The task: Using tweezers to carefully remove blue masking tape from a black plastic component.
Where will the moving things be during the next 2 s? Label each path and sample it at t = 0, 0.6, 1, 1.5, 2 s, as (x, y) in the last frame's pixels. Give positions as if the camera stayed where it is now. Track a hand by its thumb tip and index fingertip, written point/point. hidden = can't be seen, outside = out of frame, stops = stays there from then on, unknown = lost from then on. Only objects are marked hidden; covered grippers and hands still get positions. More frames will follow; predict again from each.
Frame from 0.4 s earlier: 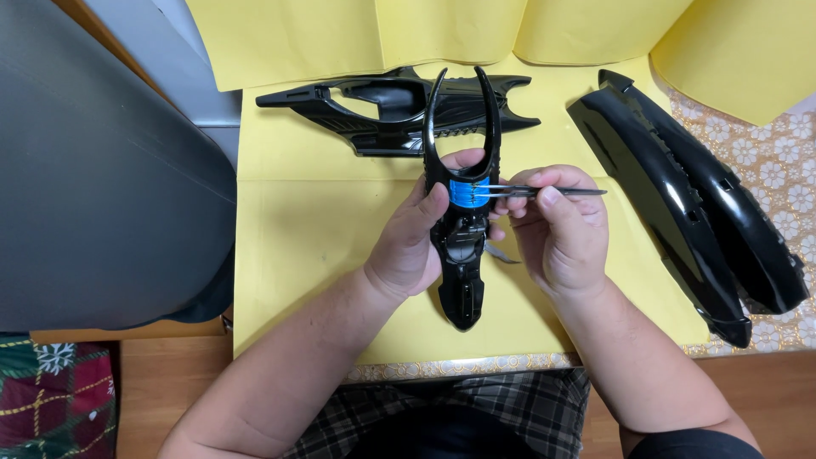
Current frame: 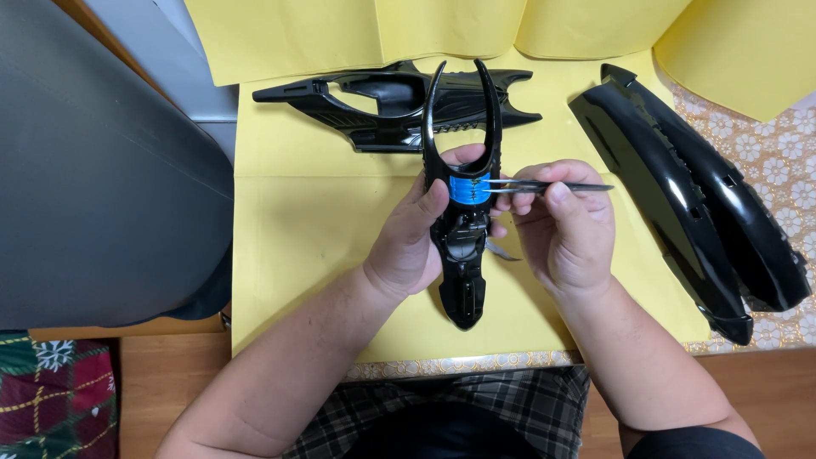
black forked plastic component with blue tape: (463, 208) (473, 220) stops
black-handled tweezers: (548, 186) (560, 246) (566, 238) (572, 238) (545, 255)
left hand: (443, 182)/(482, 149) (459, 205)/(477, 182) (463, 204)/(476, 183) (471, 210)/(480, 186) (462, 204)/(475, 185)
right hand: (553, 193)/(545, 175) (539, 244)/(543, 220) (542, 234)/(544, 216) (542, 231)/(543, 217) (521, 244)/(527, 225)

